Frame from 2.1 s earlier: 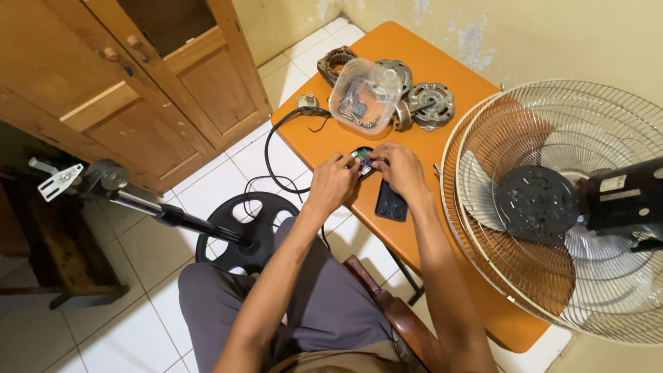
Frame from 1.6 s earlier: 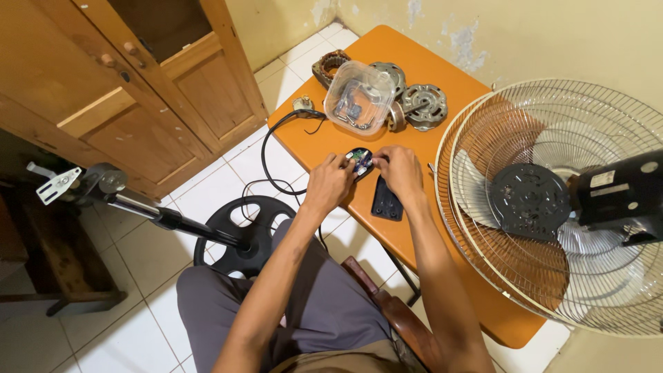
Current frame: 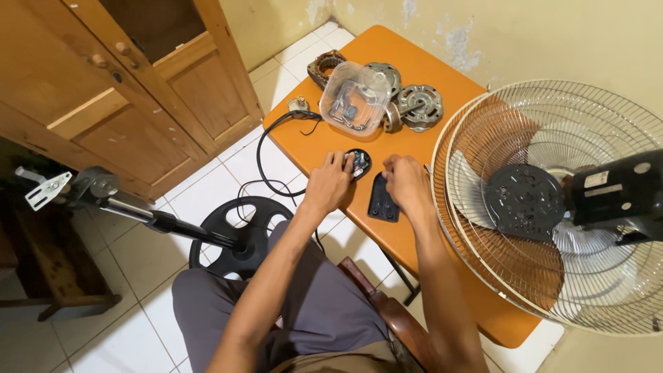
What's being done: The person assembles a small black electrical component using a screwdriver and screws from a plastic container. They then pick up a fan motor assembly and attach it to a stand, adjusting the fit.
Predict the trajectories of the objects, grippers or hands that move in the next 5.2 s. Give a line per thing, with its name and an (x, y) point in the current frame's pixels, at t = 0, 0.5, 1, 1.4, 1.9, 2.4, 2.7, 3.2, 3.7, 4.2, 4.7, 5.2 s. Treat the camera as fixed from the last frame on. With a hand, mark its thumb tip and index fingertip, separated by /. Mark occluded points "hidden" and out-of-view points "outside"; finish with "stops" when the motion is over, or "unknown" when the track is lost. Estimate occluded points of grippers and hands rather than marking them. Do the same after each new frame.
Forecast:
black switch housing with wiring and cord: (356, 164) (355, 165) (355, 164) (352, 163) (347, 165) (340, 171) (332, 174) (329, 176) (329, 178) (331, 180) (331, 181) (341, 175)
black plastic switch cover: (383, 199) (381, 201) (381, 176) (372, 161) (361, 155) (352, 167) (340, 166) (339, 170) (339, 172) (339, 174) (342, 173) (348, 169)
black-handled screwdriver: hidden hidden hidden (424, 208) (414, 199) (413, 194) (407, 188) (405, 184) (404, 183) (403, 183) (410, 185) hidden
left hand: (349, 177)/(349, 154) (352, 179)/(350, 155) (352, 177)/(350, 155) (350, 175)/(351, 154) (348, 177)/(343, 167) (347, 188)/(339, 170) (345, 191)/(333, 162) (348, 190)/(298, 141) (347, 192)/(307, 141) (347, 196)/(319, 144) (344, 195)/(321, 147) (335, 195)/(332, 146)
right hand: (387, 172)/(388, 163) (392, 202)/(402, 191) (387, 196)/(381, 187) (385, 182)/(367, 170) (362, 184)/(356, 145) (366, 179)/(353, 150) (354, 181)/(340, 148) (357, 183)/(339, 150) (354, 182)/(337, 154) (355, 184)/(334, 157) (362, 186)/(341, 154) (365, 185)/(361, 152)

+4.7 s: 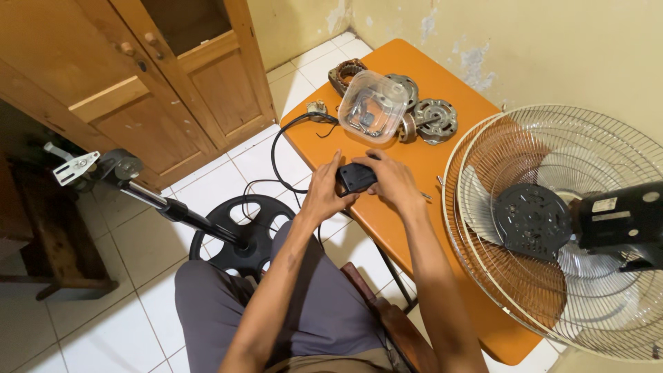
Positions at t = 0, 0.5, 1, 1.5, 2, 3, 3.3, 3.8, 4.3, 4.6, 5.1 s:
black switch housing with wiring and cord: (345, 183) (355, 179) (355, 178) (360, 176) (368, 178) stops
black plastic switch cover: (356, 177) (363, 174) (364, 173) (368, 172) (373, 174) stops
clear plastic screw container: (372, 108) (372, 108) (372, 108) (372, 108) (372, 108) (373, 108) (383, 113) (389, 129) (391, 129) (390, 133) (391, 135)
black-handled screwdriver: (423, 195) hidden hidden hidden hidden (399, 161) (412, 166) (411, 185) (400, 146) (410, 160) (425, 180)
left hand: (355, 199)/(337, 149) (348, 198)/(348, 149) (347, 193)/(345, 160) (361, 192)/(356, 159) (374, 195)/(366, 157) (373, 177)/(363, 160) (376, 178)/(364, 160) (378, 177)/(368, 148) (377, 178)/(370, 147) (376, 178)/(366, 142) (374, 179)/(365, 142)
right hand: (374, 192)/(357, 159) (378, 191)/(377, 158) (378, 190)/(378, 158) (377, 189)/(378, 156) (374, 191)/(378, 157) (386, 130)/(383, 146) (402, 137)/(403, 143) (403, 155)/(413, 155) (396, 144)/(394, 137) (391, 146)/(392, 139) (390, 151)/(390, 147)

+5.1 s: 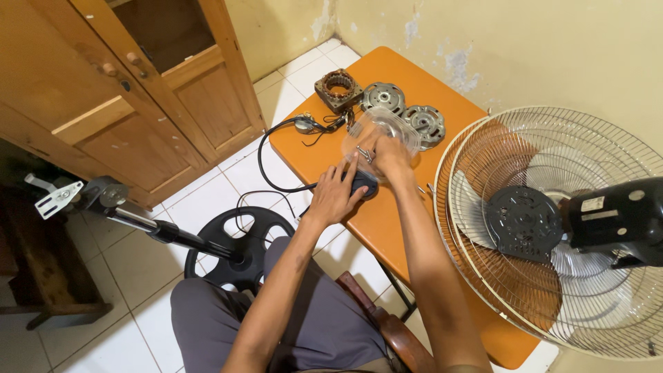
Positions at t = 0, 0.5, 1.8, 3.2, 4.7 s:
black-handled screwdriver: (416, 186) (419, 184) (383, 183) (392, 172) (380, 175)
left hand: (365, 189)/(354, 153) (365, 189)/(355, 155) (364, 192)/(361, 171) (364, 210)/(358, 175) (364, 209)/(355, 173)
right hand: (380, 160)/(380, 155) (383, 162)/(384, 140) (378, 182)/(375, 177) (390, 157)/(387, 161) (368, 183)/(370, 161)

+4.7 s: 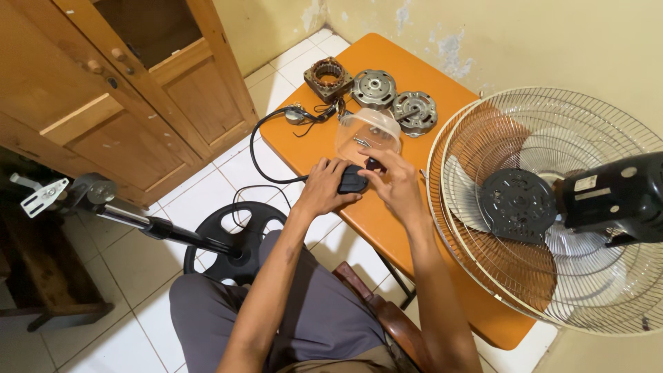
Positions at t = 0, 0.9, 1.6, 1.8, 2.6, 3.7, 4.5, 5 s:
right hand: (360, 173)/(362, 151) (367, 172)/(364, 141) (361, 170)/(368, 140) (367, 170)/(368, 140) (360, 172)/(363, 147) (361, 167)/(376, 155) (363, 175)/(363, 160) (359, 176)/(365, 155)

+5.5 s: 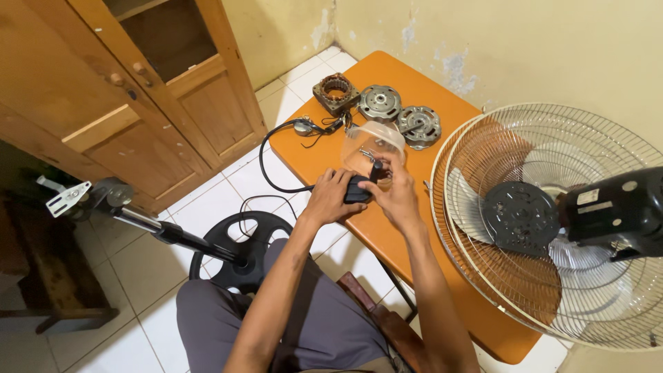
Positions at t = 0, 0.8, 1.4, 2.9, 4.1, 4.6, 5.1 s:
black-handled screwdriver: (375, 171) (370, 170) (378, 174) (373, 174) (369, 177) (412, 170) (374, 172)
right hand: (361, 185)/(376, 160) (367, 183)/(365, 167) (367, 184)/(371, 176) (362, 184)/(373, 173) (360, 185)/(371, 180) (402, 170)/(404, 161) (374, 176)/(376, 165)

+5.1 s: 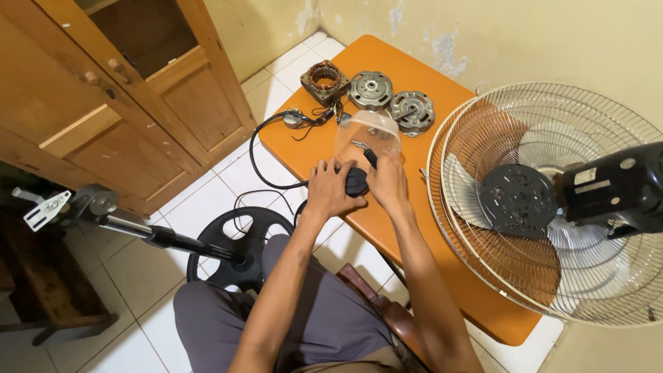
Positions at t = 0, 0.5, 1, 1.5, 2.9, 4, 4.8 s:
black switch housing with wiring and cord: (353, 185) (354, 185) (356, 185) (356, 184) (352, 184) (334, 187) (316, 189)
black plastic switch cover: (356, 181) (357, 182) (359, 181) (359, 181) (355, 180) (339, 182) (323, 186)
black-handled screwdriver: (373, 161) (371, 157) (371, 154) (371, 152) (362, 154) (353, 162) (322, 175)
left hand: (363, 203)/(354, 162) (362, 202)/(354, 167) (362, 202)/(355, 167) (363, 203)/(355, 167) (362, 200)/(347, 166) (336, 206)/(322, 165) (329, 205)/(315, 176)
right hand: (373, 164)/(375, 154) (373, 161)/(368, 148) (380, 159)/(373, 146) (374, 156)/(370, 141) (362, 161)/(365, 149) (349, 169)/(348, 163) (331, 178)/(322, 170)

